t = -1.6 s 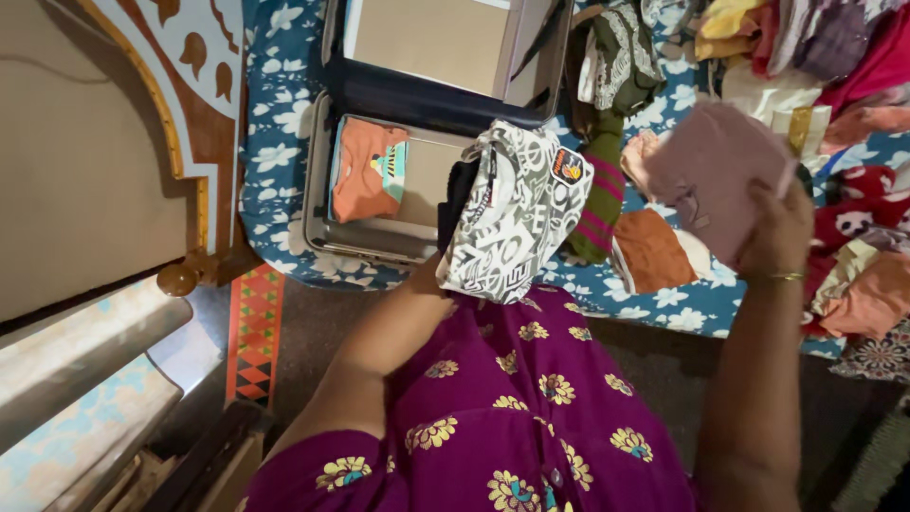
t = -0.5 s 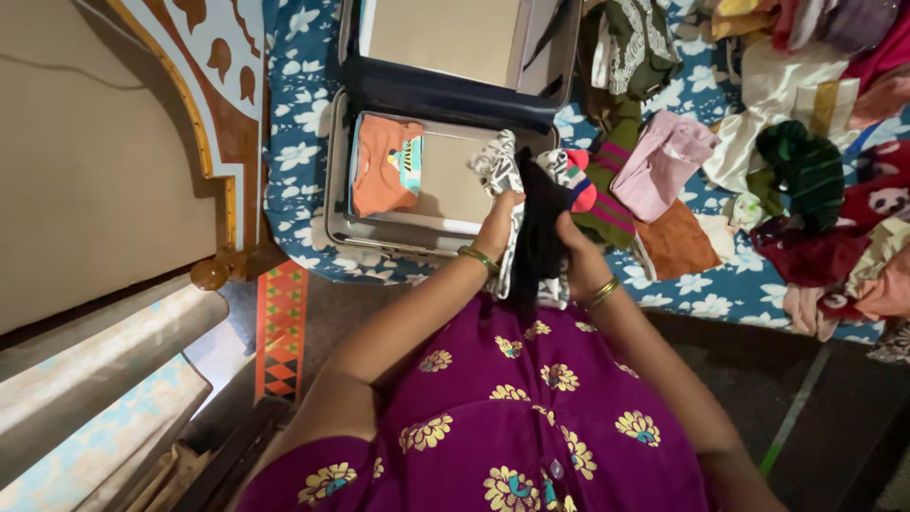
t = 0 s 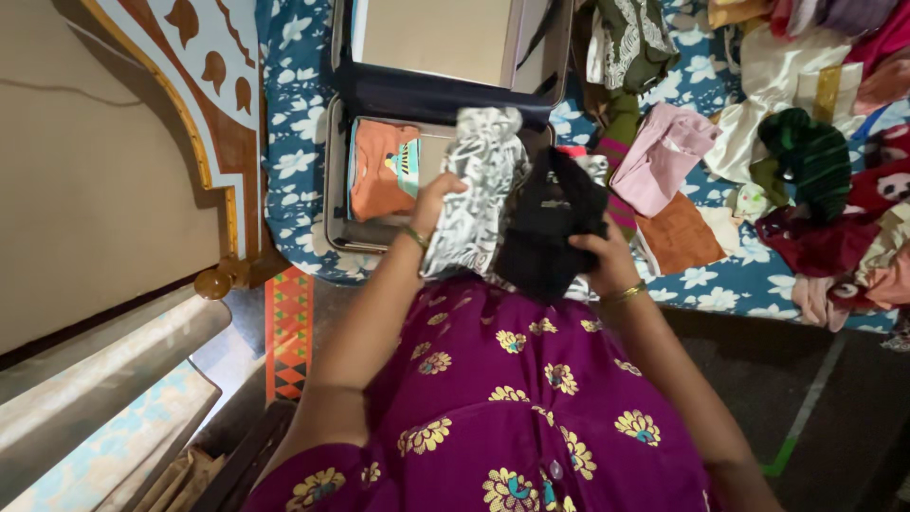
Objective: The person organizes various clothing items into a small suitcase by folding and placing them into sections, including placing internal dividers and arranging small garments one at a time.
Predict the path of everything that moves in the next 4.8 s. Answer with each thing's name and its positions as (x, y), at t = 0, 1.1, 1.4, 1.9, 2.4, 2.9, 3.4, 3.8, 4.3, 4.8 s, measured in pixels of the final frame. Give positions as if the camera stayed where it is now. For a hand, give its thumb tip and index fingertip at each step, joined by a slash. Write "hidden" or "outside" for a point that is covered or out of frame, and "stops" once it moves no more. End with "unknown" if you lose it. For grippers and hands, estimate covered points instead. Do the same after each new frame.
grey and white letter-print shirt: (473, 192) (523, 198) (557, 210) (542, 234) (463, 35) (415, 28) (384, 0) (392, 22) stops
black folded shorts: (552, 220) (468, 162) (456, 126) (435, 67) (418, 19) hidden hidden hidden hidden hidden
olive green top with white lace: (631, 43) (631, 43) (631, 43) (631, 43) (631, 43) (631, 43) (631, 43) (635, 21) (703, 3) (642, 44)
left hand: (460, 185)/(482, 182) (471, 188)/(506, 186) (507, 196)/(539, 196) (517, 244)/(514, 201) (434, 56)/(420, 9) (394, 0)/outside (418, 13)/outside (419, 20)/outside (526, 42)/(530, 8) (592, 34)/(594, 9)
right hand: (575, 241)/(574, 202) (549, 207)/(551, 184) (626, 184)/(588, 175) (557, 233)/(554, 220) (471, 51)/(474, 23) (430, 16)/outside (567, 23)/outside (609, 29)/(627, 1) (688, 19)/(701, 5) (611, 38)/(617, 30)

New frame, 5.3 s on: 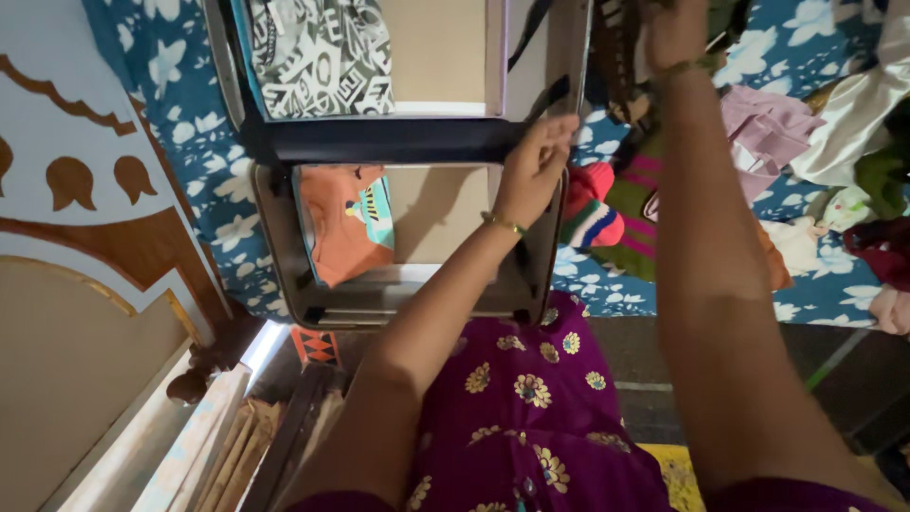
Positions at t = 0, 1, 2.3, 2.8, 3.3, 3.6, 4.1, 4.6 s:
olive green top with white lace: (711, 28) (452, 291) (311, 57) (321, 64) (323, 89) (368, 94) stops
black and white striped shirt: hidden outside outside outside (721, 49) (585, 159) (507, 336) (534, 397)
brown folded pants: (619, 64) (619, 64) (619, 64) (681, 82) (756, 105) (616, 95) (518, 284) (562, 372)
left hand: (564, 146)/(570, 120) (387, 243)/(427, 219) (377, 66)/(314, 2) (385, 63)/(328, 4) (368, 59)/(338, 32) (428, 227)/(414, 196) (568, 500)/(571, 469) (508, 399)/(506, 379)
right hand: (651, 10)/outside (521, 337)/(469, 344) (447, 34)/outside (617, 36)/outside (723, 75)/(711, 53) (613, 196)/(573, 186) (551, 333)/(529, 338) (563, 395)/(540, 379)

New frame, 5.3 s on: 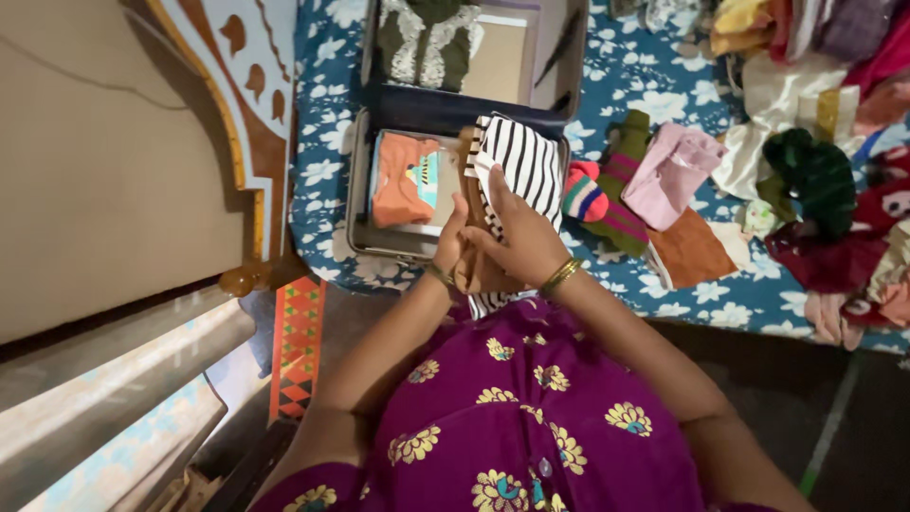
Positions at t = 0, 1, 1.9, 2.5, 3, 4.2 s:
black and white striped shirt: (519, 178) (514, 180) (461, 198) (444, 137) (394, 58) (417, 32)
brown folded pants: (473, 213) (471, 211) (441, 125) (444, 67) hidden outside
pink folded garment: (671, 174) (671, 174) (671, 174) (671, 174) (671, 174) (554, 241)
left hand: (455, 195)/(504, 194) (471, 217)/(462, 180) (437, 211)/(464, 193) (442, 156)/(432, 121) (378, 58)/(349, 22) (576, 236)/(565, 219)
right hand: (470, 237)/(500, 166) (528, 198)/(516, 165) (514, 178)/(513, 161) (468, 146)/(473, 125) (617, 164)/(625, 152) (593, 244)/(587, 242)

